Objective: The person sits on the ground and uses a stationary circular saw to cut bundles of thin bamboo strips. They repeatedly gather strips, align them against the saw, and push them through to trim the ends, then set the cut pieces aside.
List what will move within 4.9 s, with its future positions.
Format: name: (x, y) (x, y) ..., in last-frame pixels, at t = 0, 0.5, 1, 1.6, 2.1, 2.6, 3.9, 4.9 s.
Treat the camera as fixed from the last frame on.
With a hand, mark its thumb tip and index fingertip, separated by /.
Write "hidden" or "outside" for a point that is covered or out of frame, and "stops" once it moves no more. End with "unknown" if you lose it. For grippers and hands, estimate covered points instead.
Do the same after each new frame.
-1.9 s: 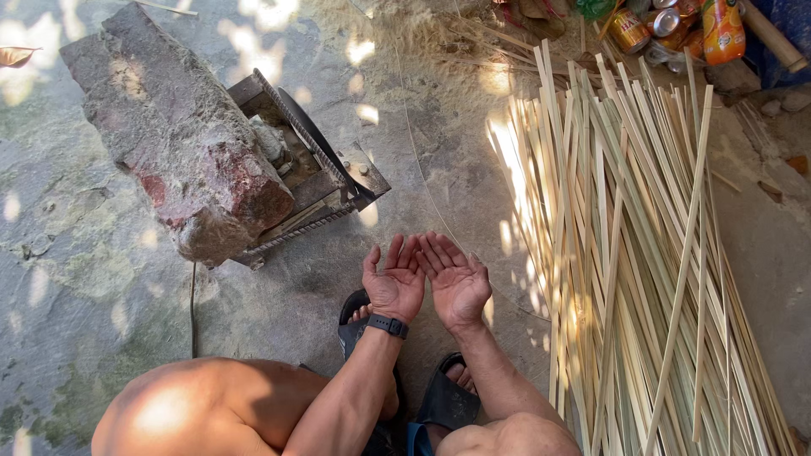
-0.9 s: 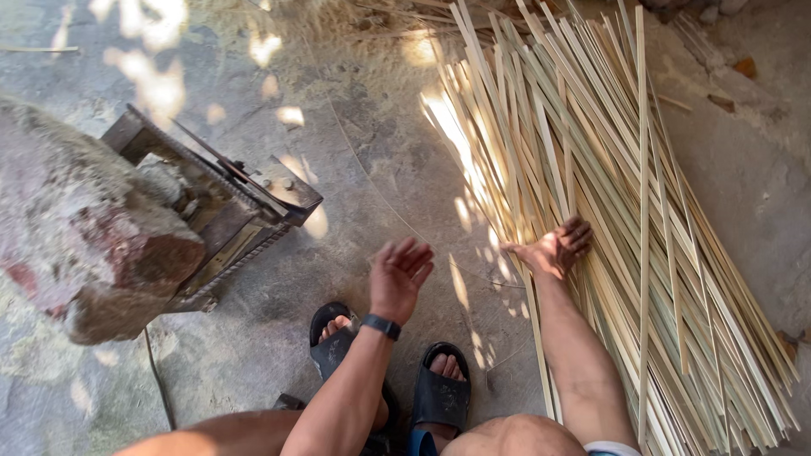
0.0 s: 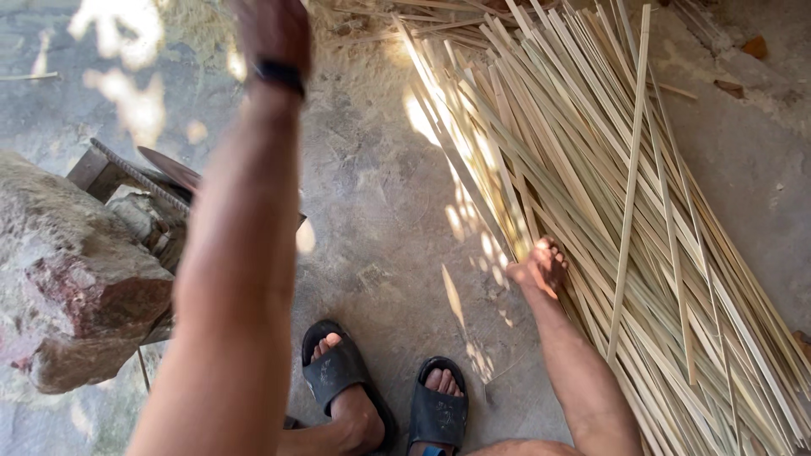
bundle of bamboo strips: (532, 247) (527, 249) (470, 254) (466, 277) outside outside (460, 266) (239, 342)
left hand: (329, 56)/(329, 29) (484, 214)/(437, 194) (478, 253)/(483, 235) (481, 264)/(479, 245) unknown
right hand: (510, 266)/(539, 252) (523, 283)/(539, 257) (670, 279)/(691, 289) (510, 378)/(543, 329) outside (551, 427)/(519, 372) (449, 421)/(468, 340) (75, 279)/(78, 272)

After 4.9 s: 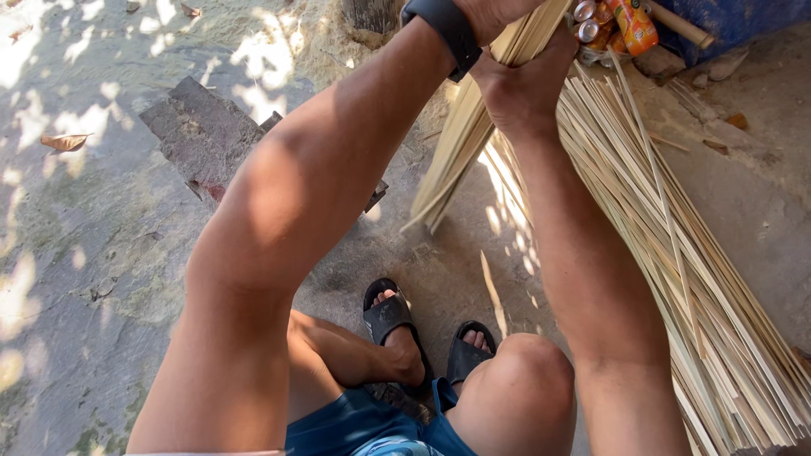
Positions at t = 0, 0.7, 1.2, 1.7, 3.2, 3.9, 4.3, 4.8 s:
bundle of bamboo strips: (488, 89) (465, 275) (441, 285) (436, 288) (421, 274) (423, 276) (419, 283) (409, 272)
right hand: (468, 45)/(483, 35) (517, 352)/(511, 343) (442, 273)/(443, 265) (451, 261)/(451, 247) (447, 252)/(446, 244) (448, 277)/(445, 272) (442, 268)/(438, 258) (402, 230)/(400, 220)

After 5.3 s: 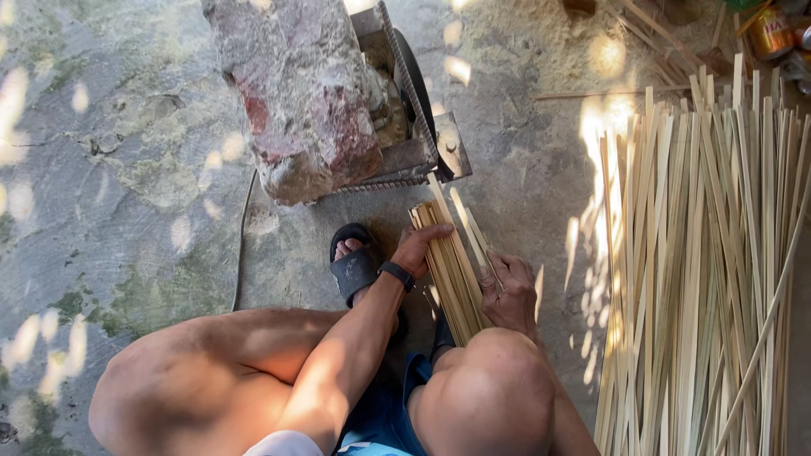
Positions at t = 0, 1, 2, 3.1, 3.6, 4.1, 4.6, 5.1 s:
left hand: (448, 228)/(450, 226) (445, 216)/(443, 211) (447, 214)/(445, 206) stops
right hand: (483, 267)/(484, 252) (463, 239)/(465, 228) (477, 251)/(478, 249) (456, 209)/(454, 211) (475, 245)/(475, 236) (457, 214)/(458, 204) (471, 235)/(472, 221) (467, 226)/(468, 214)

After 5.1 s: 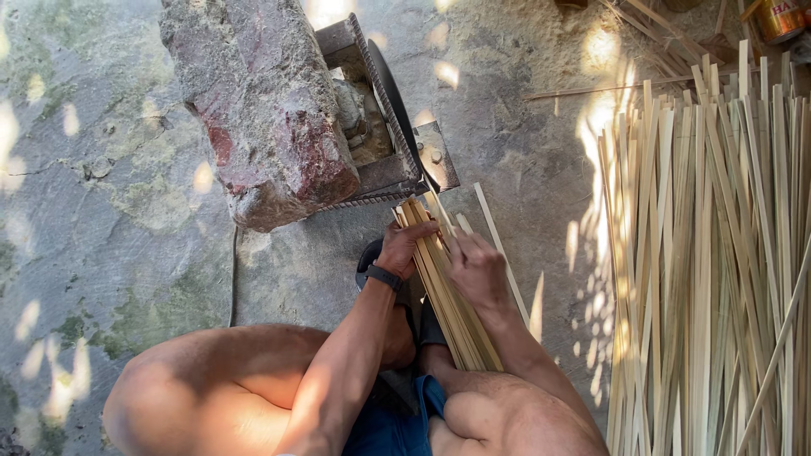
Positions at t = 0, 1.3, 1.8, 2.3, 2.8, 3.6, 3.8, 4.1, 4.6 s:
right hand: (456, 242)/(457, 230) (465, 265)/(464, 249) (456, 245)/(457, 229) (466, 267)/(466, 252) (441, 231)/(443, 223) (439, 232)/(440, 221) (452, 248)/(452, 233) (455, 279)/(459, 263) (442, 238)/(443, 220)

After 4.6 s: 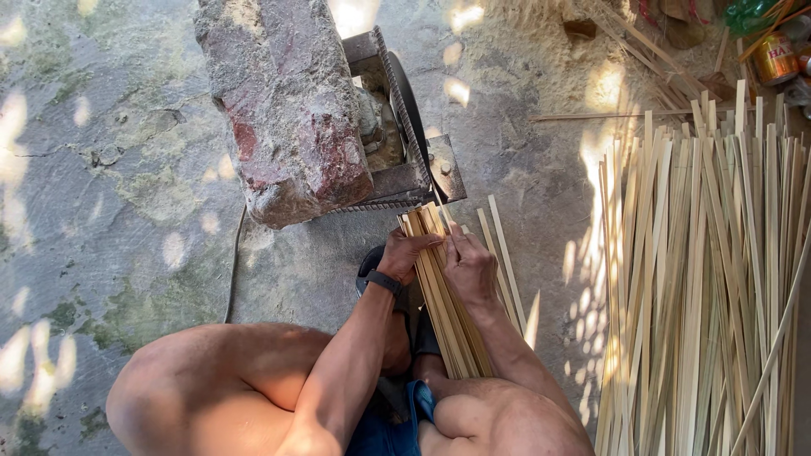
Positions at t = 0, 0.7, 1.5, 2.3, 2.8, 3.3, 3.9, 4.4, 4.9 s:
right hand: (450, 242)/(452, 225) (461, 258)/(461, 243) (463, 265)/(465, 249) (463, 270)/(463, 256) (466, 264)/(469, 247) (465, 263)/(465, 250) (467, 262)/(467, 251) (455, 246)/(457, 231) (463, 282)/(464, 267)

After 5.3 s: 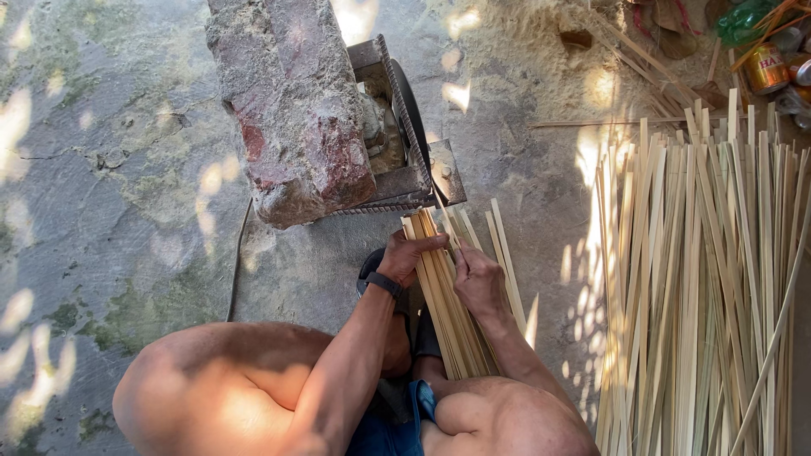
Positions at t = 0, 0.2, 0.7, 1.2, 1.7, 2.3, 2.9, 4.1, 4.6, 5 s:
right hand: (458, 254)/(458, 242) (450, 244)/(452, 229) (461, 283)/(465, 265) (470, 271)/(468, 265) (448, 236)/(446, 235) (458, 254)/(459, 241) (450, 241)/(453, 228) (465, 277)/(465, 263) (460, 255)/(459, 245) (465, 269)/(466, 255)

